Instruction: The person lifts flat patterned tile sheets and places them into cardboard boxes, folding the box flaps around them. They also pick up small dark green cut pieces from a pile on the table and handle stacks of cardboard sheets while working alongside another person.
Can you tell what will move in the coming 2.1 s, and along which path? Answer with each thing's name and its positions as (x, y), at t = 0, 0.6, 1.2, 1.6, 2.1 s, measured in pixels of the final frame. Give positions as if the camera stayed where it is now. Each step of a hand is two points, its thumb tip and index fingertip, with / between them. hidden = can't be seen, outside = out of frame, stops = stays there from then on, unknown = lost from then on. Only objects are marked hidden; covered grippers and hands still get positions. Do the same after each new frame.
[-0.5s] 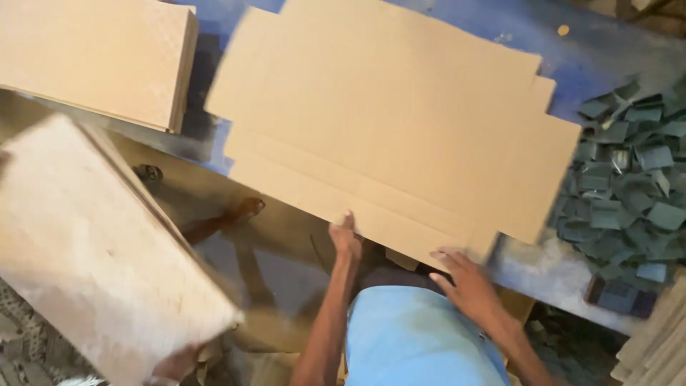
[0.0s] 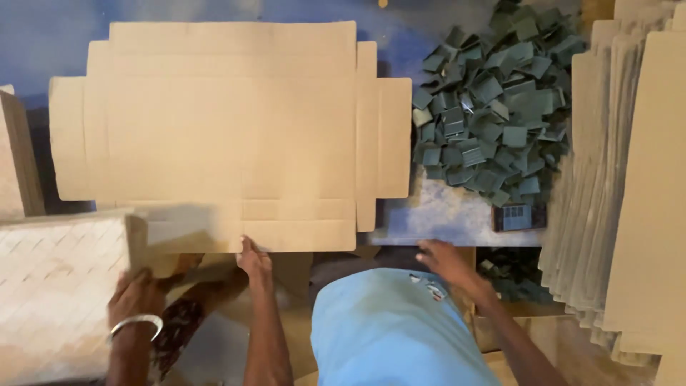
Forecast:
flat die-cut cardboard box blank: (230, 137) (381, 171) stops
small dark green corner piece: hidden (462, 199) (414, 268) (408, 294) (431, 298)
small dark green corner piece: hidden hidden (433, 266) (462, 292) (485, 281)
left hand: (245, 236)/(245, 235) (356, 288)/(352, 284) (425, 278)/(424, 257) (407, 298)/(404, 288) (435, 301)/(427, 288)
right hand: (418, 255)/(418, 241) (462, 202)/(468, 199) (425, 278)/(434, 281) (453, 303)/(459, 294) (478, 289)/(480, 285)

